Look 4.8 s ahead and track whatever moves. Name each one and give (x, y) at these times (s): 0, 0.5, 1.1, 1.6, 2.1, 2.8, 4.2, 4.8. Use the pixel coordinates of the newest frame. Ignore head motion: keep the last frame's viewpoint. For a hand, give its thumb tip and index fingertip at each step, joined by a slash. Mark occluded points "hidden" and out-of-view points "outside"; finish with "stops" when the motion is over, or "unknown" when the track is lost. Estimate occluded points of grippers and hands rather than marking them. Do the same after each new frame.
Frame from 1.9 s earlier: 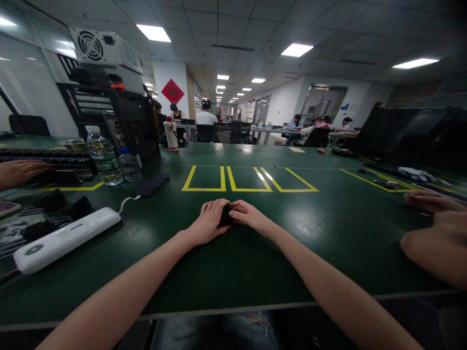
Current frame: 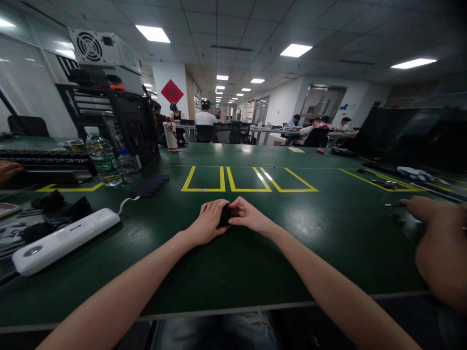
small black box-shaped device: (225, 216) (225, 215) (225, 215) (225, 215) (225, 215) (218, 210) (74, 274) (231, 208)
left hand: (228, 227)/(231, 204) (228, 227)/(232, 204) (229, 227)/(231, 204) (228, 227)/(231, 204) (228, 226)/(232, 204) (224, 217)/(219, 199) unknown
right hand: (231, 222)/(232, 209) (231, 220)/(231, 209) (231, 222)/(232, 209) (231, 217)/(231, 209) (230, 216)/(232, 209) (231, 218)/(231, 207) (79, 290)/(92, 256) (236, 212)/(234, 205)

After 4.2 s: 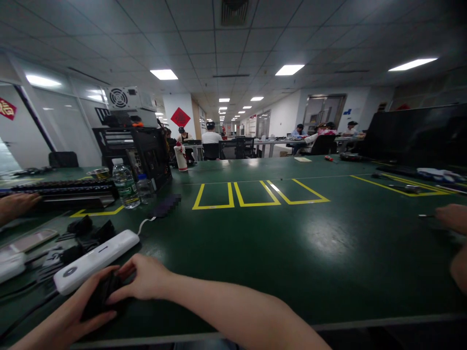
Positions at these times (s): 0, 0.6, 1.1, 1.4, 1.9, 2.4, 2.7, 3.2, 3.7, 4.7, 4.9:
small black box-shaped device: (104, 294) (240, 225) (238, 231) stops
right hand: (108, 309)/(117, 276) (245, 229)/(243, 222) (244, 240)/(243, 227) (244, 231)/(243, 226) stops

